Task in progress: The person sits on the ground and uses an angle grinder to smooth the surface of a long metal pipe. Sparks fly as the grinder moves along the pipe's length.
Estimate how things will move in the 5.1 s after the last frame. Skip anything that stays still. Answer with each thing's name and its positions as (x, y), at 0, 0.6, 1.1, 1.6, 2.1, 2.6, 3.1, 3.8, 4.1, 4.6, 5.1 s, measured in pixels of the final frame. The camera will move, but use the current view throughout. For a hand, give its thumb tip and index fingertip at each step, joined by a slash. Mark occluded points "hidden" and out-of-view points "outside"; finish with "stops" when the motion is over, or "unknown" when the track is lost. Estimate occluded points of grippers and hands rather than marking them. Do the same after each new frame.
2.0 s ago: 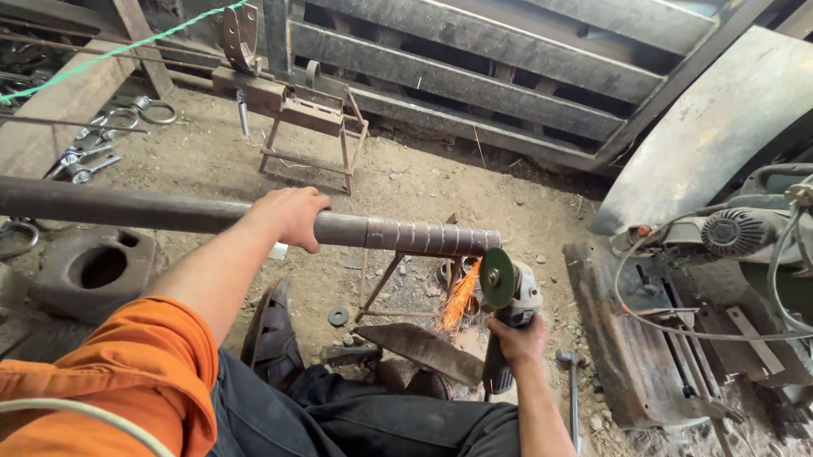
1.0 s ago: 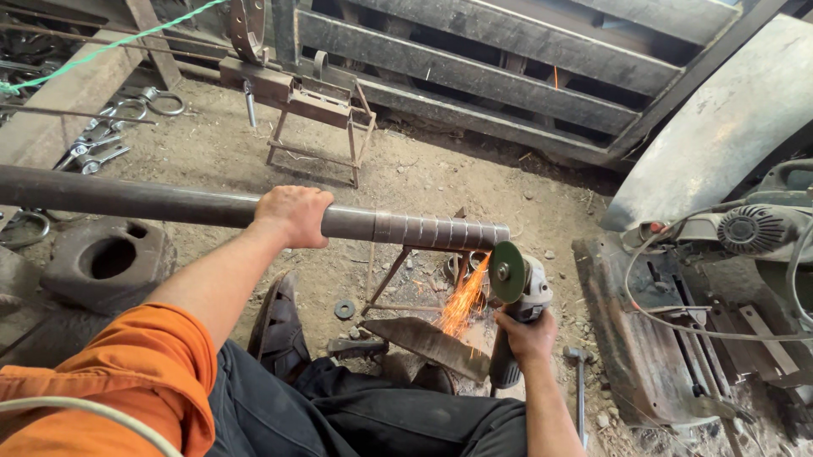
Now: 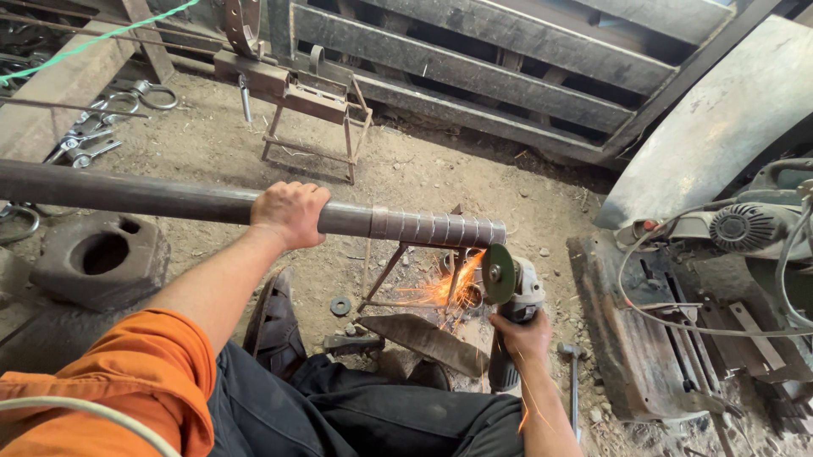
left hand: (323, 235)/(317, 207) (325, 229)/(319, 206) (323, 234)/(319, 205) (323, 243)/(318, 211) (329, 237)/(320, 209) (331, 237)/(324, 209) (332, 233)/(326, 207) (335, 244)/(332, 206) (334, 243)/(329, 208) (336, 241)/(331, 203) (336, 238)/(330, 197)

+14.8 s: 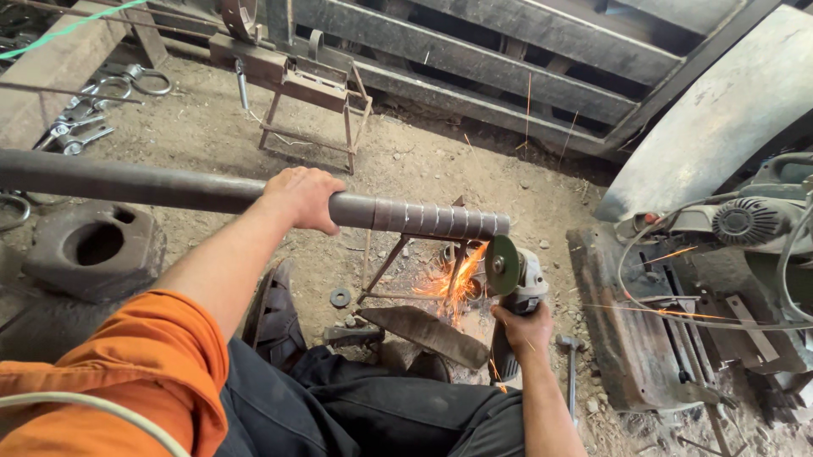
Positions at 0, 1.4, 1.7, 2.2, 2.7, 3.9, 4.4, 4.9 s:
right hand: (495, 309)/(523, 303) (502, 298)/(522, 286) (498, 309)/(524, 300) (497, 309)/(524, 302) (496, 304)/(518, 295) (498, 302)/(516, 289) (497, 306)/(516, 294) (492, 303)/(516, 297)

